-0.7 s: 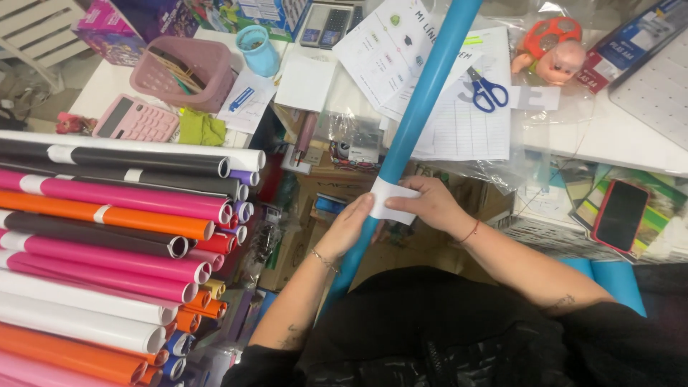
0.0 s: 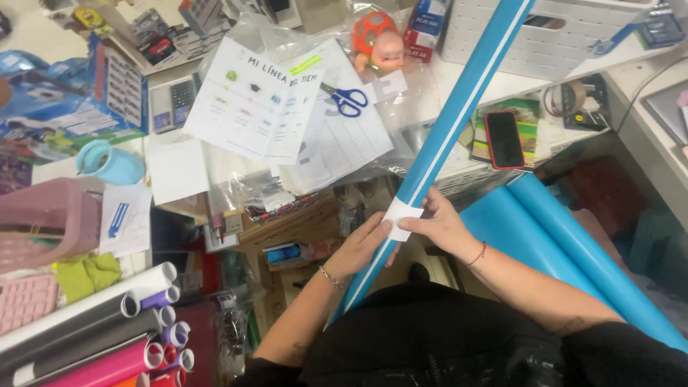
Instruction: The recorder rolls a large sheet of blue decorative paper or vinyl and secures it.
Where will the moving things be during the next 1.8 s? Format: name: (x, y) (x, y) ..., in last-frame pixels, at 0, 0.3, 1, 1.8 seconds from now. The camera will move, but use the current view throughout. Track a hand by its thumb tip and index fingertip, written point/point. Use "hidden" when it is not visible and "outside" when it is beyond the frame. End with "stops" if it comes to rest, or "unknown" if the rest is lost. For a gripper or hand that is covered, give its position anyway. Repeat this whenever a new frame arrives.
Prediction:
rolled blue paper tube: (424, 177) (459, 157) (398, 138) (368, 137)
white paper strip: (401, 218) (431, 193) (382, 176) (363, 173)
left hand: (389, 222)/(398, 225) (421, 197)/(433, 209) (385, 189)/(382, 182) (369, 187)/(365, 184)
right hand: (403, 221)/(404, 194) (435, 198)/(428, 192) (470, 116)/(477, 107) (423, 157)/(423, 155)

